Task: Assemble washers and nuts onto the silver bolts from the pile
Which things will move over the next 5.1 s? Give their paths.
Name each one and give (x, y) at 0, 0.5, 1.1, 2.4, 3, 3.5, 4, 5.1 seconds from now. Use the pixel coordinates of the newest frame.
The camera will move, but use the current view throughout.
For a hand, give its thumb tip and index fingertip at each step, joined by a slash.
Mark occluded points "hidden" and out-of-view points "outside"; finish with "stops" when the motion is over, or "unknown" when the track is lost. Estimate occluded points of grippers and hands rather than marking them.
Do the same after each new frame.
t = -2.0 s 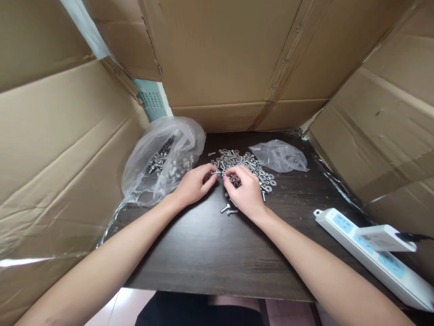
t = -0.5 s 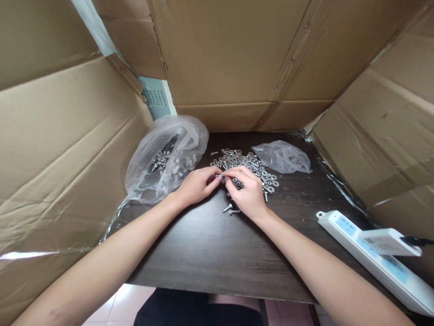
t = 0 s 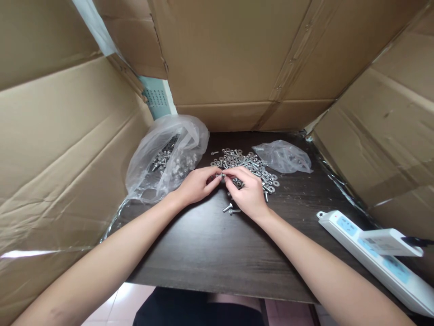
right hand: (228, 176)/(221, 175) (228, 176)/(222, 170) (229, 176)/(221, 176) (227, 175)/(223, 175) (227, 176)/(221, 172) (226, 174)/(232, 185) (228, 177)/(225, 176) (226, 175)/(234, 188)

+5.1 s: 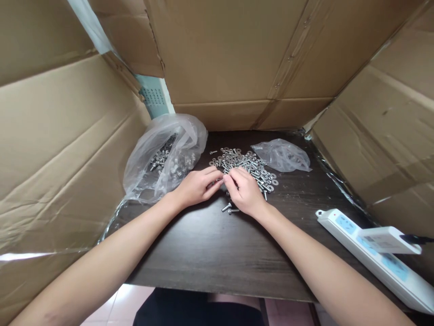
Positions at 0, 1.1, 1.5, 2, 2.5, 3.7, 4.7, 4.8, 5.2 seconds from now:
right hand: (225, 175)/(233, 188) (229, 176)/(232, 185) (225, 177)/(235, 192) (222, 180)/(235, 189) (220, 183)/(234, 192) (226, 177)/(231, 187) (230, 174)/(234, 184) (229, 174)/(233, 184) (227, 176)/(230, 185)

